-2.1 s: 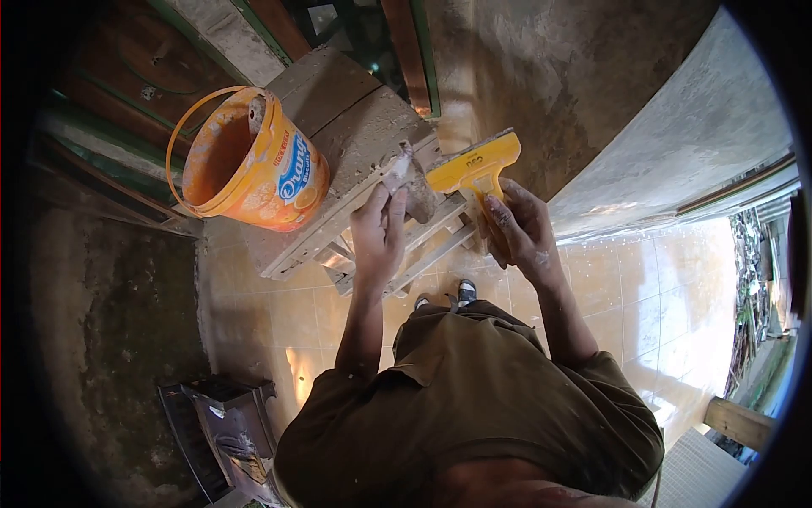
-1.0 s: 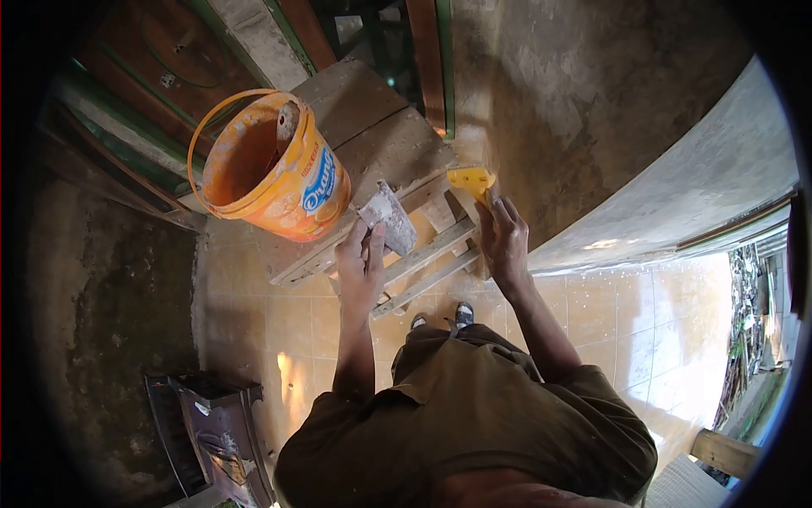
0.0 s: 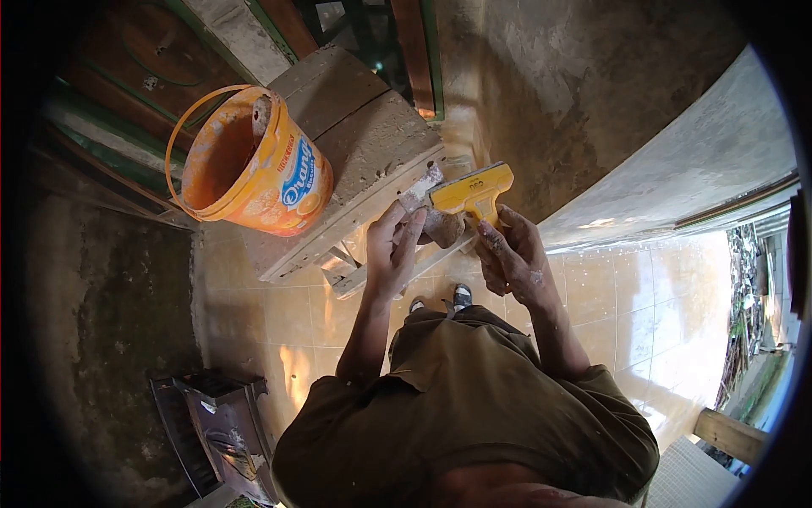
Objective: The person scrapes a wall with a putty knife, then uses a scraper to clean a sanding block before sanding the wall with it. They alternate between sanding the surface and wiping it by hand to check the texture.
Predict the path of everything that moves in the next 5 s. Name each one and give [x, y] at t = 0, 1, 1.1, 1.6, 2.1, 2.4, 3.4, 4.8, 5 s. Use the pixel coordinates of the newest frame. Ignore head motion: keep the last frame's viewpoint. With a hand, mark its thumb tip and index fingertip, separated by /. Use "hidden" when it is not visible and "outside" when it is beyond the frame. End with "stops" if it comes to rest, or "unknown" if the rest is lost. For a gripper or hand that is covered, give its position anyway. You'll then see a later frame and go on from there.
yellow plastic scraper: [480, 203] [492, 189] [487, 195] [476, 206] [491, 198] [485, 202] [498, 186] [476, 196] [492, 186]
dusty folded sandpaper pad: [431, 207] [439, 198] [433, 198] [433, 189] [433, 189] [428, 188] [437, 198] [429, 173] [438, 184]
left hand: [419, 213]/[425, 192] [434, 209]/[436, 194] [427, 206]/[431, 189] [429, 207]/[432, 194] [424, 201]/[426, 190] [416, 198]/[425, 184] [423, 205]/[428, 199] [424, 193]/[430, 178] [424, 196]/[433, 186]
right hand: [484, 223]/[477, 226] [493, 207]/[485, 212] [490, 213]/[485, 219] [483, 219]/[476, 227] [491, 217]/[478, 217] [489, 219]/[480, 222] [503, 202]/[488, 202] [483, 210]/[473, 217] [496, 199]/[485, 210]

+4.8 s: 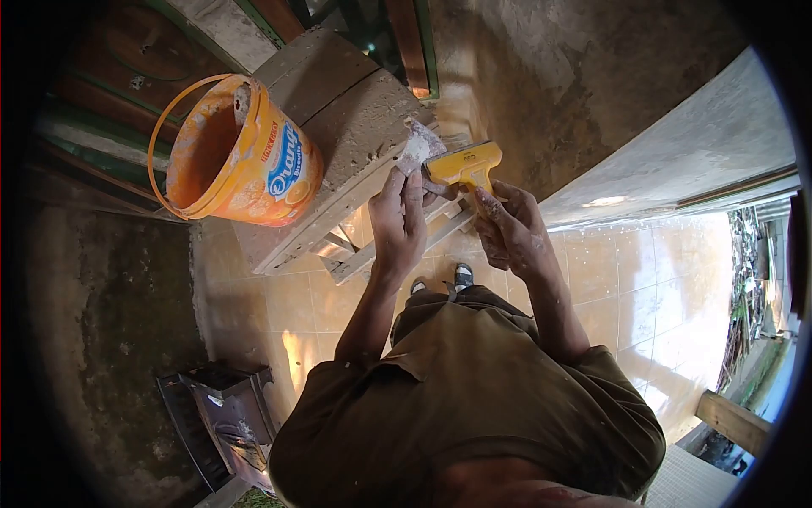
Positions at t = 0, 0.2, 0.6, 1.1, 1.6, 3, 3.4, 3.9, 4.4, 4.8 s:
yellow plastic scraper: [473, 177] [490, 165] [495, 185] [490, 185] [487, 181] [498, 191] [499, 191] [492, 185] [494, 185] [498, 175]
dusty folded sandpaper pad: [422, 154] [433, 165] [405, 163] [403, 165] [416, 169] [408, 166] [410, 172] [398, 169] [409, 171] [409, 174]
left hand: [417, 176]/[424, 159] [418, 179]/[427, 167] [383, 174]/[393, 152] [381, 179]/[389, 157] [395, 182]/[403, 161] [431, 191]/[401, 152] [434, 194]/[404, 162] [423, 188]/[389, 158] [433, 191]/[404, 160] [431, 192]/[399, 164]
right hand: [482, 191]/[471, 199] [495, 179]/[483, 191] [502, 199]/[497, 205] [497, 200]/[492, 210] [497, 191]/[486, 202] [503, 204]/[493, 212] [498, 204]/[493, 211] [497, 199]/[489, 208] [496, 199]/[494, 208] [506, 186]/[490, 196]

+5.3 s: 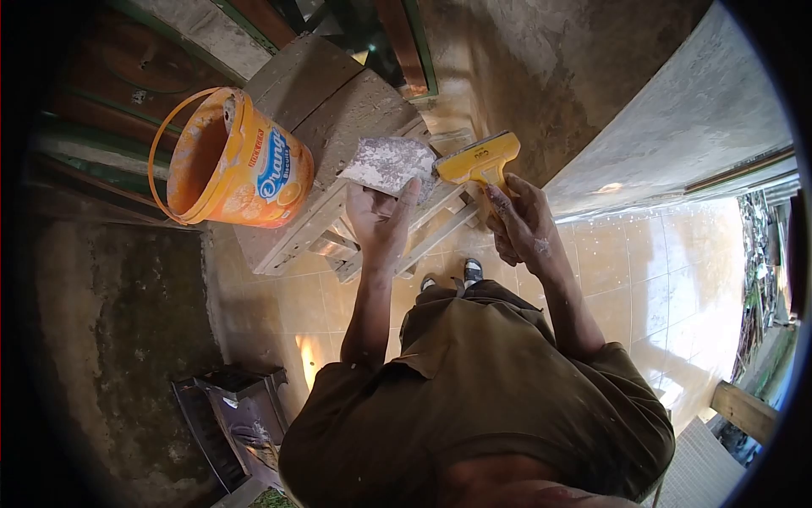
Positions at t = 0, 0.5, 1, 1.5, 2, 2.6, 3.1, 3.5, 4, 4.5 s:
yellow plastic scraper: [488, 173] [476, 170] [477, 176] [483, 175] [477, 172] [470, 168] [449, 164] [461, 167] [460, 168] [465, 163]
dusty folded sandpaper pad: [391, 166] [391, 172] [389, 167] [395, 171] [377, 167] [379, 164] [390, 174] [371, 165] [378, 168] [371, 173]
left hand: [414, 184]/[383, 157] [413, 188]/[382, 162] [414, 184]/[381, 159] [418, 188]/[389, 166] [405, 181]/[370, 159] [405, 180]/[371, 156] [413, 186]/[383, 164] [399, 180]/[365, 160] [405, 182]/[374, 162] [395, 188]/[358, 169]
right hand: [489, 189]/[488, 196] [481, 182]/[468, 196] [483, 188]/[478, 201] [479, 191]/[479, 199] unknown

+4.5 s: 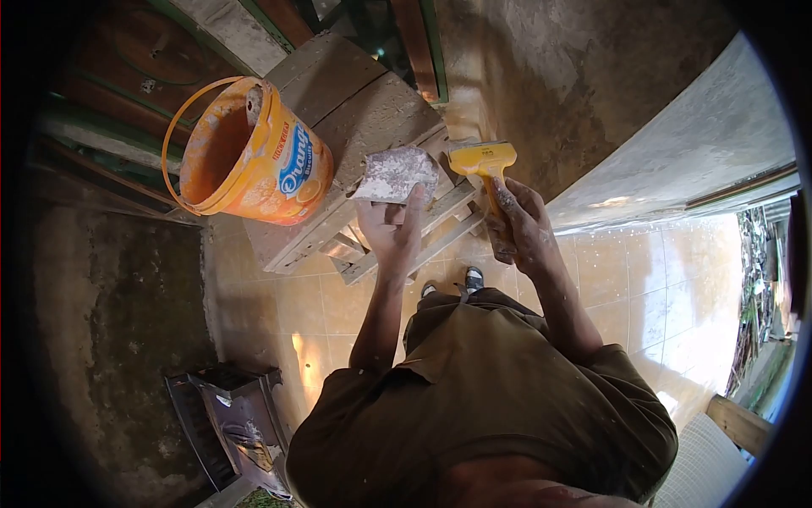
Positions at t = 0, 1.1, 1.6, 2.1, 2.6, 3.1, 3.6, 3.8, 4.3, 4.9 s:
yellow plastic scraper: [490, 171] [491, 179] [469, 193] [479, 185] [470, 191] [399, 107] [373, 119] stops
dusty folded sandpaper pad: [396, 175] [404, 180] [401, 190] [392, 189] [394, 193] [370, 210] [397, 247] [445, 266] [619, 307] [697, 322]
left hand: [419, 191]/[383, 171] [431, 199]/[396, 175] [426, 205]/[395, 188] [416, 203]/[383, 181] [418, 208]/[387, 184] [390, 232]/[362, 208] [406, 269]/[392, 226] [443, 289]/[443, 242] [560, 282]/[566, 261] [667, 290]/[666, 290]
right hand: [497, 182]/[483, 193] [494, 196]/[488, 207] [479, 201]/[472, 217] [483, 196]/[479, 211] [474, 203]/[466, 216] [418, 138]/[418, 102] [399, 197]/[408, 172] [447, 267]/[447, 246] [614, 318]/[606, 303] [694, 326]/[697, 309]

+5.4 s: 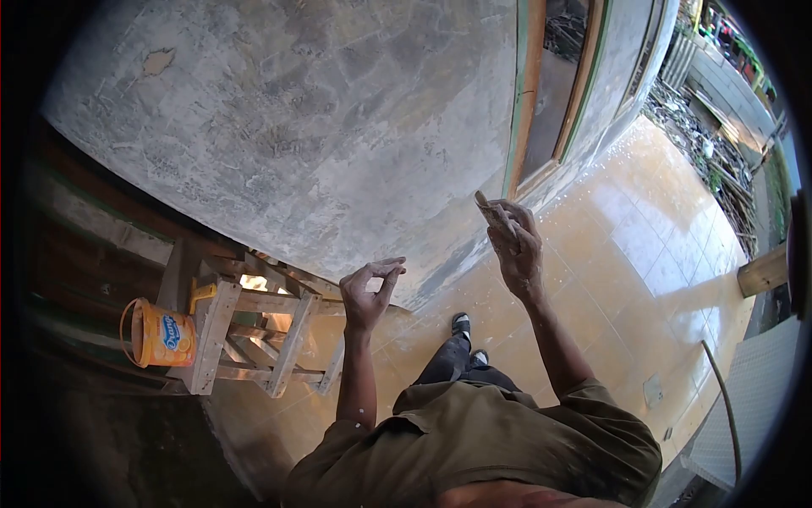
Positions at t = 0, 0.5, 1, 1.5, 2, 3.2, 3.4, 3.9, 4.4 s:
dusty folded sandpaper pad: [494, 217] [374, 193] [344, 155] [332, 189] [363, 134] [359, 168] [343, 186] [406, 255] [392, 200]
left hand: [395, 267]/[394, 268] [315, 274]/[304, 276] [272, 210]/[270, 194] [271, 218]/[282, 207] [268, 222]/[277, 209] [263, 229]/[272, 215] [265, 232]/[274, 218] [325, 232]/[342, 206] [227, 158]/[203, 111]
right hand: [492, 230]/[488, 205] [389, 214]/[369, 197] [348, 178]/[333, 160] [339, 193]/[323, 181] [366, 159]/[339, 142] [366, 187]/[351, 180] [361, 205]/[348, 193] [404, 269]/[397, 249] [393, 221]/[381, 191]

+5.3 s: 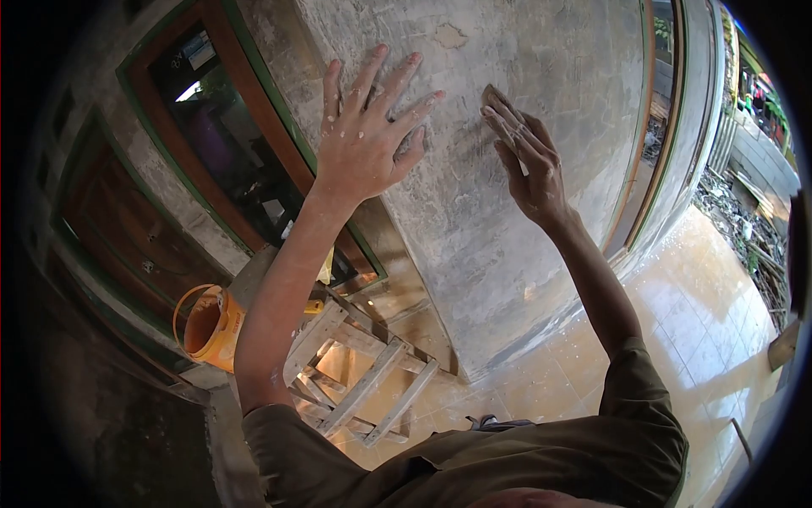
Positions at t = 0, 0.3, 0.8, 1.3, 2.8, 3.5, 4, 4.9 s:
dusty folded sandpaper pad: [521, 150] [492, 101] [471, 126] [473, 141] [445, 206] [444, 207] [444, 205] [445, 200]
left hand: [414, 127]/[440, 97] [419, 138]/[423, 98] [412, 151]/[344, 116] [393, 157]/[346, 121] [400, 200]/[367, 165] stops

